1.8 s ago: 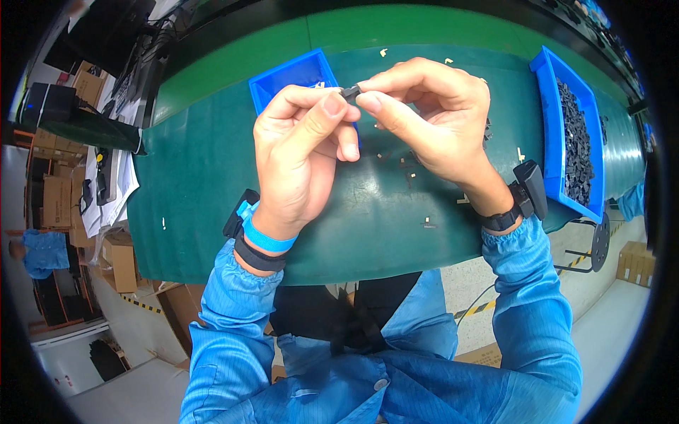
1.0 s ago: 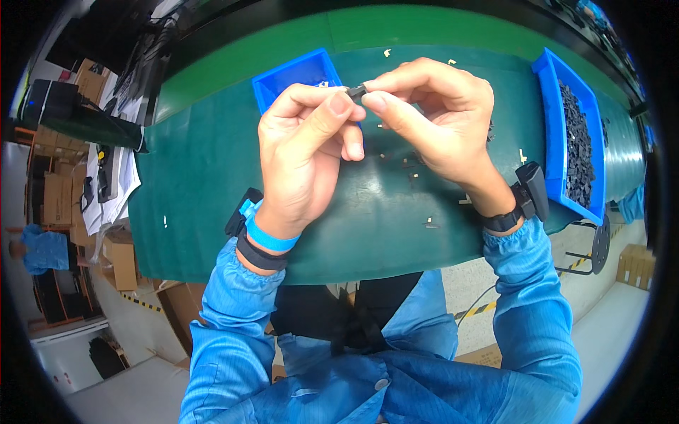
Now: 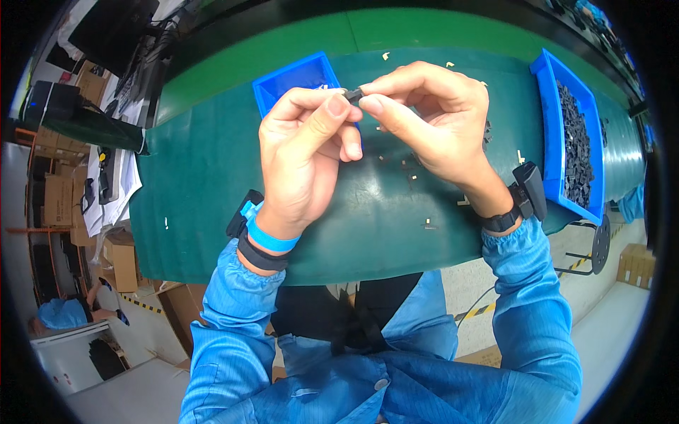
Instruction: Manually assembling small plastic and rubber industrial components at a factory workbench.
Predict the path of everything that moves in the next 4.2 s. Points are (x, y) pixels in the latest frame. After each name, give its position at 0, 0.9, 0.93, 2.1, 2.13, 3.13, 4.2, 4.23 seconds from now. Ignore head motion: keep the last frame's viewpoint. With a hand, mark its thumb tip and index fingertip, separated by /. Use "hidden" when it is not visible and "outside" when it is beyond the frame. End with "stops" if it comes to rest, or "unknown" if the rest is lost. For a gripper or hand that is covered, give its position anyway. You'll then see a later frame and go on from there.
small black plastic housing: (352, 95) (373, 102) (371, 101) (352, 95) (353, 97) (368, 108) hidden hidden
left hand: (328, 102)/(338, 95) (357, 105)/(362, 93) (356, 105)/(361, 92) (347, 106)/(333, 69) (349, 107)/(334, 70) (355, 106)/(349, 66) outside outside
right hand: (373, 105)/(365, 92) (382, 109)/(384, 93) (380, 109)/(382, 93) (369, 111)/(369, 98) (369, 112)/(369, 99) (369, 119)/(352, 86) (564, 123)/(565, 127) (562, 125)/(562, 128)

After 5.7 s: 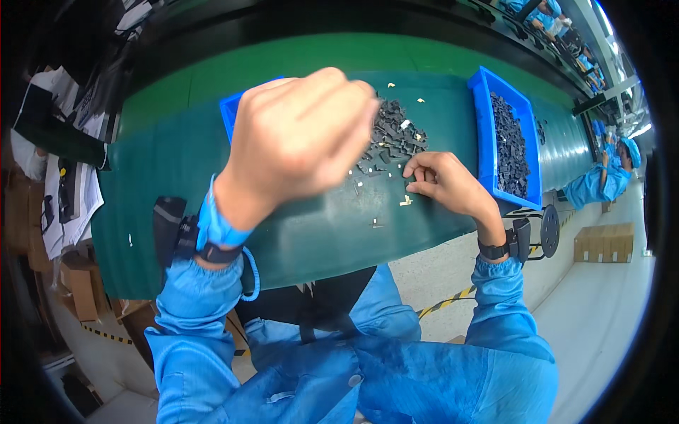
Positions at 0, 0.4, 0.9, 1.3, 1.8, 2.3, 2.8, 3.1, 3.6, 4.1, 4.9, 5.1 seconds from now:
small beige plastic lever: hidden hidden hidden (313, 91) (320, 93) (325, 92) (321, 93) (324, 97) (328, 102) (329, 104) (329, 103) (311, 89)
thin black plastic cover: hidden hidden (321, 77) hidden hidden hidden hidden hidden hidden hidden hidden (310, 88)
left hand: (362, 110)/(357, 104) (334, 116)/(335, 115) (299, 94)/(296, 86) (312, 103)/(313, 102) (314, 96)/(316, 98) (320, 93)/(322, 97) (315, 100)/(320, 100) (317, 103)/(323, 98) (318, 106)/(320, 97) (318, 107)/(321, 97) (317, 105)/(321, 99) (298, 94)/(301, 87)
right hand: (413, 190)/(414, 178) (415, 192)/(420, 184) (330, 88)/(338, 81) (331, 104)/(329, 94) (333, 111)/(337, 100) (338, 98)/(338, 92) (333, 104)/(336, 90) (338, 102)/(341, 90) (336, 107)/(339, 94) (335, 109)/(334, 97) (334, 110)/(340, 104) (335, 105)/(343, 96)

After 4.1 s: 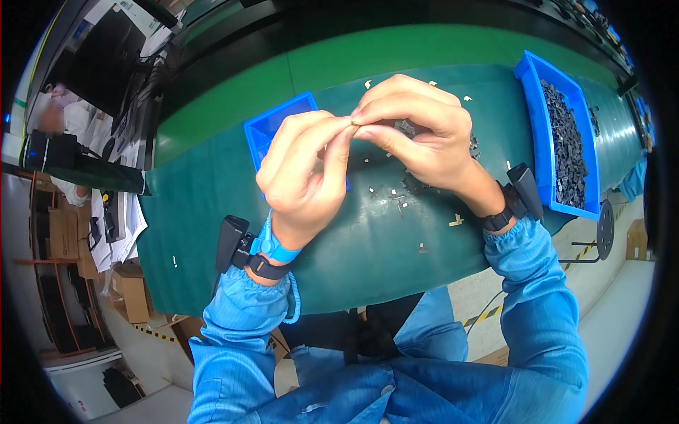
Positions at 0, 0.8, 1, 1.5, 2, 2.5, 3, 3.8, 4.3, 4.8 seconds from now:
small beige plastic lever: (354, 125) (354, 122) (333, 109) (339, 109) (344, 109) (349, 109) (354, 112) (363, 122) stops
thin black plastic cover: hidden hidden (331, 108) (261, 83) (296, 90) (349, 107) (354, 109) (363, 121) stops
left hand: (344, 128)/(343, 119) (343, 126)/(344, 120) (320, 116)/(320, 109) (262, 91)/(264, 88) (293, 98)/(291, 98) (341, 118)/(337, 110) (345, 123)/(344, 112) (364, 133)/(355, 120) (366, 132)/(354, 121) (362, 136)/(350, 124)
right hand: (362, 130)/(358, 117) (362, 130)/(367, 123) (362, 124)/(369, 113) (336, 160)/(325, 148) (338, 153)/(337, 135) (359, 116)/(362, 103) (364, 117)/(367, 106) (362, 124)/(364, 112) stops

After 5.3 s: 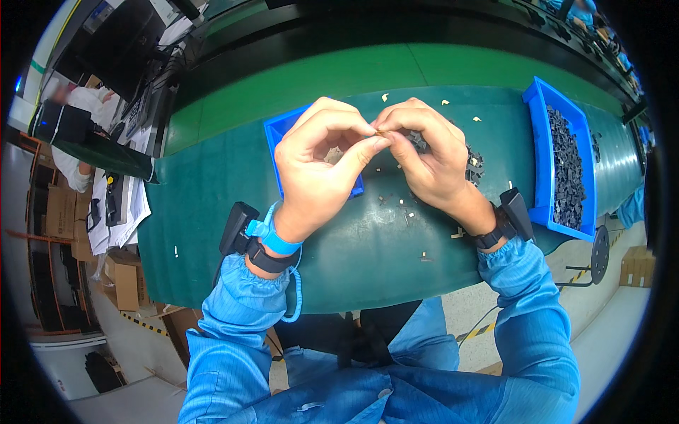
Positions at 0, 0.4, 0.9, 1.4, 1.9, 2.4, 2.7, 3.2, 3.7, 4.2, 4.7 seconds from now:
small beige plastic lever: (381, 134) (378, 133) (422, 73) hidden hidden hidden hidden hidden hidden hidden hidden
thin black plastic cover: (381, 132) (378, 132) (422, 73) (392, 96) (390, 87) (395, 69) (379, 75) (370, 81) (384, 80) (383, 114) (380, 117)
small black plastic housing: hidden hidden hidden hidden hidden (395, 113) (382, 125) (371, 132) (369, 121) (360, 116) (367, 120)
left hand: (380, 144)/(369, 131) (379, 144)/(368, 136) (352, 138)/(344, 134) (312, 166)/(314, 154) (317, 156)/(318, 151) (323, 130)/(319, 122) (329, 122)/(326, 112) (368, 143)/(380, 123) (361, 128)/(366, 113) (356, 127)/(353, 111) (360, 134)/(357, 115)

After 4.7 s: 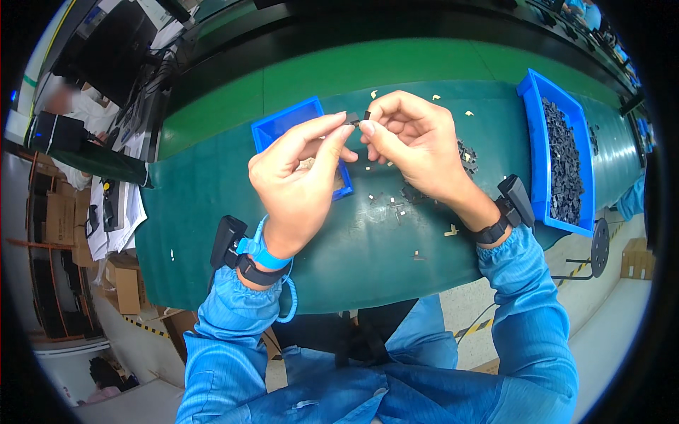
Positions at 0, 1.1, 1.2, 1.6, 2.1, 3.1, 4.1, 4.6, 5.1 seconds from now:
thin black plastic cover: (366, 116) (369, 120) (368, 120) (369, 119) (370, 121) (365, 119) (356, 122) (365, 142) (356, 136)
small black plastic housing: (352, 120) (357, 126) (356, 125) (358, 124) (359, 126) (355, 122) (357, 131) (365, 146) (356, 136)
left hand: (345, 134)/(341, 115) (345, 135)/(347, 117) (345, 135)/(347, 117) (346, 137)/(349, 118) (349, 138)/(349, 119) (344, 133)/(343, 118) (338, 137)/(340, 117) (356, 149)/(347, 114) (345, 140)/(344, 117)
right hand: (365, 130)/(367, 125) (365, 135)/(370, 129) (365, 134)/(369, 127) (365, 134)/(369, 130) (366, 135)/(370, 130) (363, 129)/(361, 123) (369, 142)/(362, 120) (379, 148)/(365, 134) (376, 143)/(357, 128)

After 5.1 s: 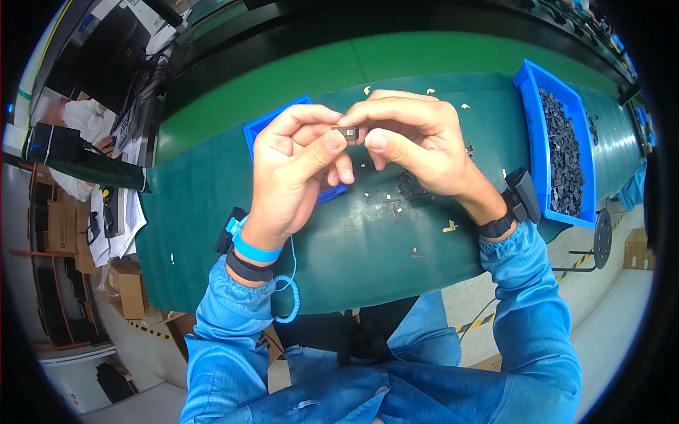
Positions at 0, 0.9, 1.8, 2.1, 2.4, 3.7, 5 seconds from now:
small beige plastic lever: hidden hidden (333, 117) (344, 112) (318, 107) hidden hidden
left hand: (336, 138)/(335, 115) (341, 138)/(340, 129) (329, 124)/(337, 119) (342, 123)/(348, 115) (315, 120)/(317, 108) (336, 146)/(339, 138) (337, 147)/(340, 138)
right hand: (367, 140)/(348, 126) (360, 136)/(352, 118) (417, 135)/(417, 124) (574, 129)/(574, 116) (494, 128)/(494, 120) (375, 137)/(368, 125) (368, 140)/(373, 132)

